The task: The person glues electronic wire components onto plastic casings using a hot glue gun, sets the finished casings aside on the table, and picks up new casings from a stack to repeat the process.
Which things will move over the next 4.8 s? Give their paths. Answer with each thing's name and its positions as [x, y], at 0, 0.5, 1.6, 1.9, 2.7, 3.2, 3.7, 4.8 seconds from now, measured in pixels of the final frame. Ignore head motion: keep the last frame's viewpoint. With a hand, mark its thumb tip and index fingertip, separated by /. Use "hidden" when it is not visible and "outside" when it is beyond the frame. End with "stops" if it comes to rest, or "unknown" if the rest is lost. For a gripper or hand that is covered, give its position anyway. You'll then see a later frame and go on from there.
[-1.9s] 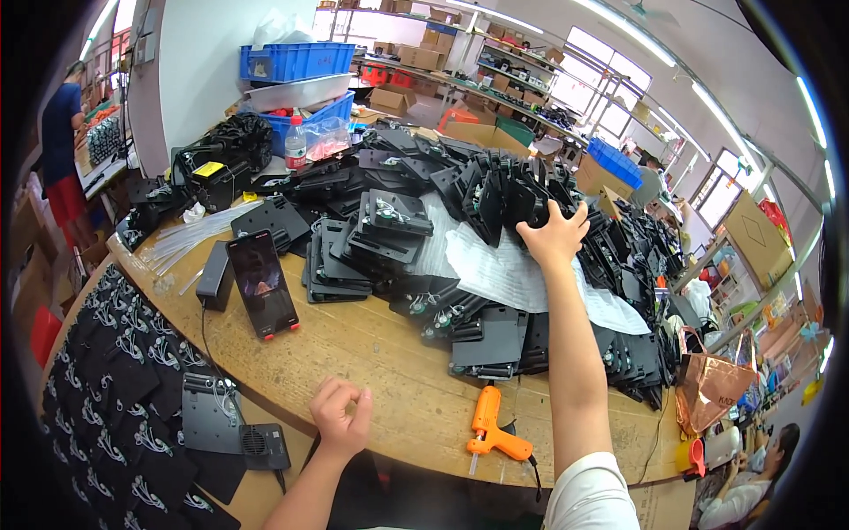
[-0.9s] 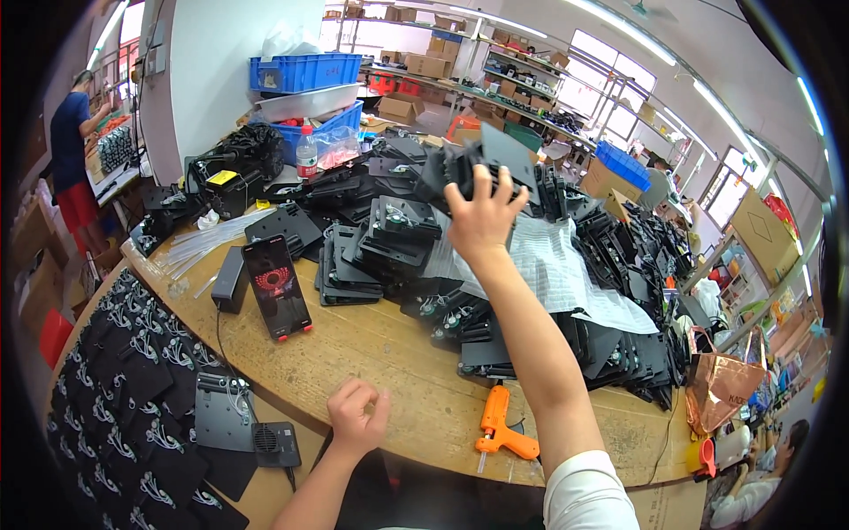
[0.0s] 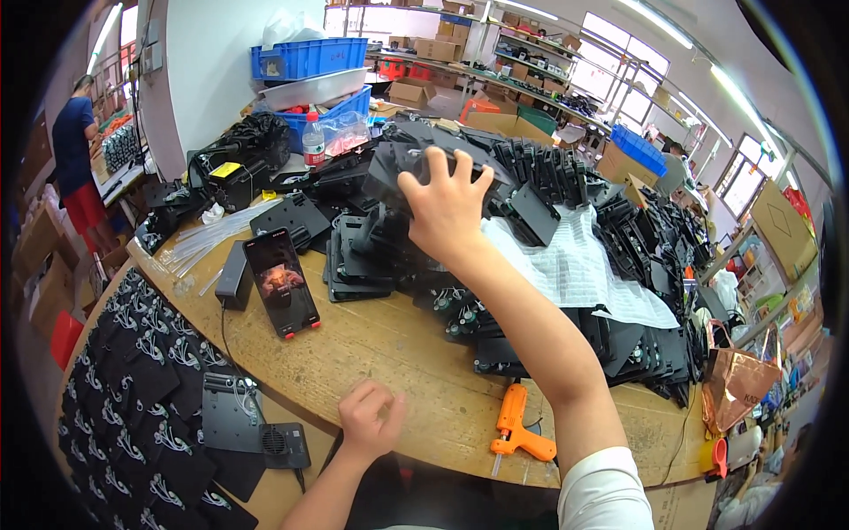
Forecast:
stack of black plastic casings: [431, 179] [457, 198] [496, 228] stops
stack of black plastic casings: [624, 241] [624, 241] [629, 242] [625, 235] [541, 198] [563, 229] stops
stack of black plastic casings: hidden hidden hidden hidden hidden [664, 268] [655, 273] [581, 232]
left hand: [403, 396]/[393, 407] [403, 398]/[393, 407] [410, 397]/[400, 404] [416, 397]/[405, 405] [423, 398]/[409, 407] [413, 397]/[402, 403] [405, 395]/[394, 403] [415, 395]/[402, 403]
right hand: [429, 208]/[419, 182] [455, 240]/[446, 186] [625, 279]/[633, 242] [631, 266]/[635, 240] [565, 226]/[568, 195] [639, 263]/[655, 239] [643, 283]/[669, 278] [603, 257]/[607, 231]

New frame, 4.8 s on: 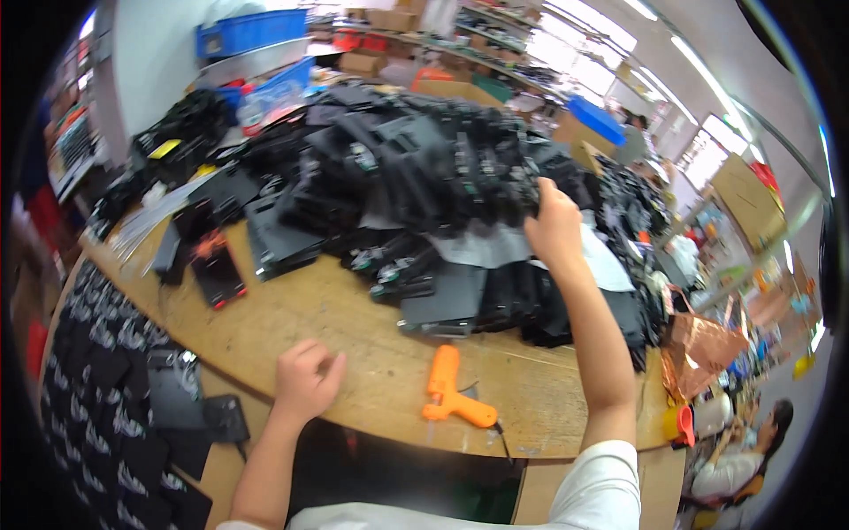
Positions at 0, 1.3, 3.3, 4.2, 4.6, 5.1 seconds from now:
orange hot glue gun: [448, 391] [448, 391] [448, 391] [460, 383] [427, 365] [416, 360]
stack of black plastic casings: [515, 185] hidden hidden [516, 207] stops
left hand: [345, 358]/[333, 367] [357, 361]/[343, 370] [361, 361]/[347, 368] [355, 359]/[345, 365] [291, 352]/[291, 373] [555, 218]/[556, 181]
right hand: [541, 213]/[545, 186] [412, 521]/[384, 491] [512, 492]/[465, 443] [475, 401]/[472, 344] [427, 381]/[405, 374] [414, 374]/[400, 377]

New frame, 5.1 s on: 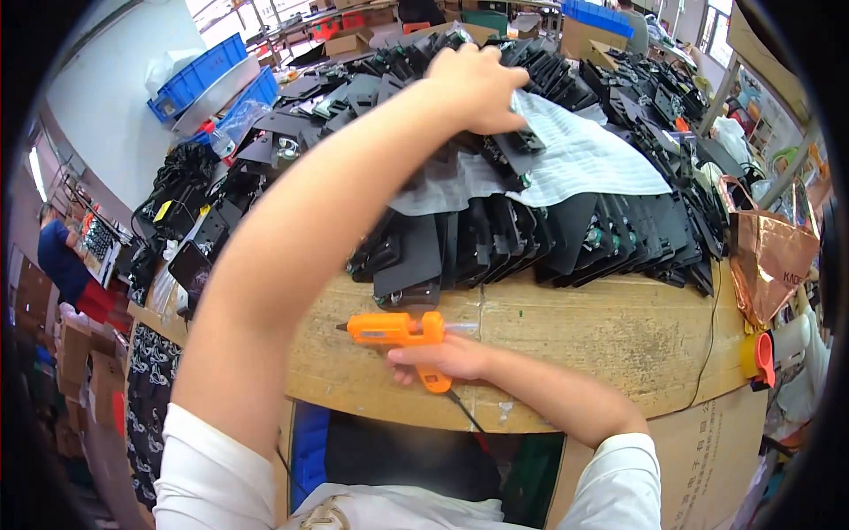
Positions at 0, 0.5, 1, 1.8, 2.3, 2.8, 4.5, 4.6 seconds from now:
orange hot glue gun: [405, 335] [436, 346] [440, 329] [453, 324] [448, 332] [438, 339] [418, 388] [417, 399]
black plastic casing with wires: [515, 126] [569, 65] [285, 387] [305, 367] [305, 367] [305, 367] [286, 382] [287, 382]
left hand: [520, 126]/[509, 83] [584, 142]/[554, 50] [236, 379]/[300, 357] [166, 423]/[209, 398] [170, 458]/[221, 489] [274, 441]/[301, 442] [300, 429]/[290, 445] [301, 431]/[290, 446]
right hand: [393, 353]/[387, 357] [418, 370]/[412, 370] [439, 352]/[431, 358] [454, 346]/[452, 355] [444, 365]/[436, 355] [438, 374]/[431, 365] [424, 407]/[424, 397] [423, 416]/[423, 402]

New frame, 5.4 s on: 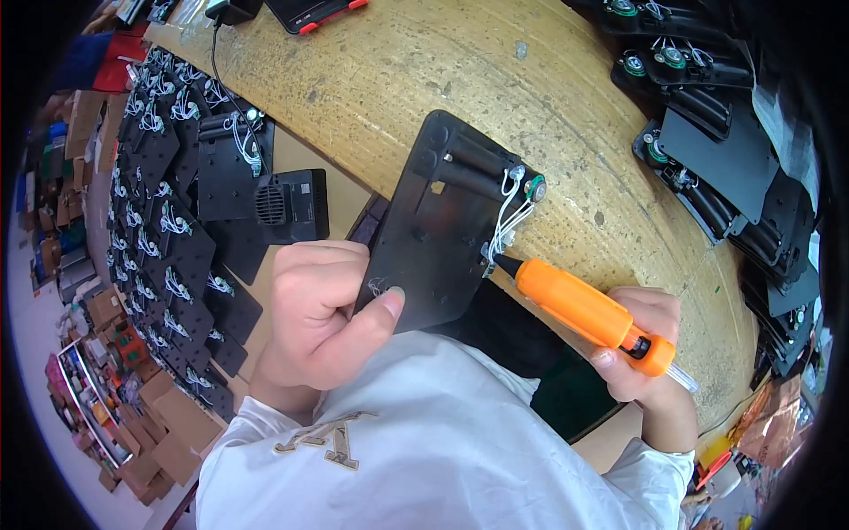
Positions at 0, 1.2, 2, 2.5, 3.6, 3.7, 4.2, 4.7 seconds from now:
orange hot glue gun: [586, 310] [575, 317] [611, 284] [614, 280] [617, 295] [613, 299] [612, 299] [595, 318]
black plastic casing with wires: [443, 223] [423, 220] [424, 233] [423, 236] [429, 246] [430, 248] [428, 256] [429, 258]
left hand: [395, 299]/[361, 318] [407, 273]/[398, 201] [395, 276]/[397, 209] [395, 277]/[396, 208] [398, 290]/[392, 221] [398, 291]/[392, 222] [398, 293]/[390, 228] [398, 293]/[389, 229]
right hand: [577, 360]/[604, 335] [573, 362]/[600, 337] [619, 331]/[610, 307] [618, 329]/[608, 306] [617, 352]/[614, 317] [609, 357]/[617, 324] [599, 357]/[620, 332] [576, 383]/[607, 328]

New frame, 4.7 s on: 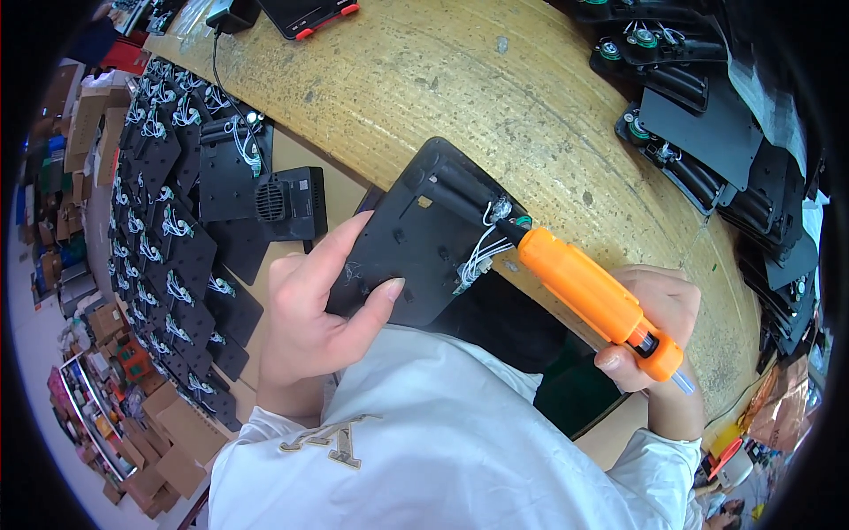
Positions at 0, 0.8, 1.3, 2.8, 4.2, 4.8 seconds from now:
orange hot glue gun: [592, 294] [604, 286] [581, 292] [578, 322] [646, 234] [633, 238]
black plastic casing with wires: [422, 235] [422, 234] [418, 228] [417, 245] [222, 234] [185, 174]
left hand: [395, 278]/[384, 214] [396, 277]/[384, 211] [393, 272]/[387, 203] [395, 272]/[376, 219] [216, 273]/[192, 247] [177, 203]/[167, 211]
right hand: [577, 360]/[604, 305] [587, 351]/[614, 302] [562, 352]/[594, 299] [550, 369]/[602, 313] [677, 259]/[636, 240] [659, 263]/[625, 245]

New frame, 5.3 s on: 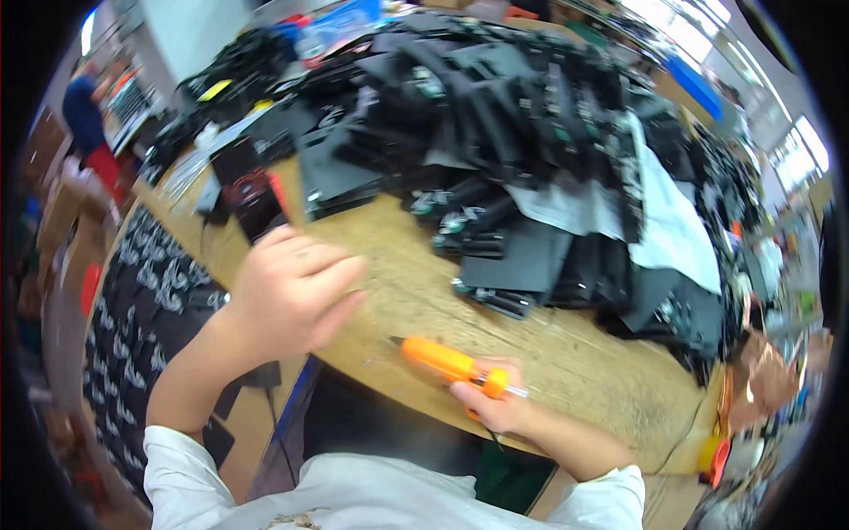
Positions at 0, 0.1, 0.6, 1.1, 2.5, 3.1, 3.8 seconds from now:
orange hot glue gun: [454, 368] [455, 367] [444, 368] [497, 354] [444, 429] [445, 432] [423, 438]
black plastic casing with wires: [631, 185] [631, 185] [646, 201] [379, 151] [361, 360] [345, 353] [329, 345]
left hand: [359, 290]/[357, 265] [479, 249]/[503, 219] [643, 215]/[647, 202] [376, 188]/[386, 157] [360, 401]/[353, 385] [350, 403]/[349, 398] [336, 396]/[335, 372]
right hand: [454, 389]/[471, 392] [454, 389]/[471, 394] [446, 391]/[464, 394] [497, 372]/[484, 365] [440, 459]/[449, 426] [438, 458]/[456, 429] [421, 464]/[441, 424]

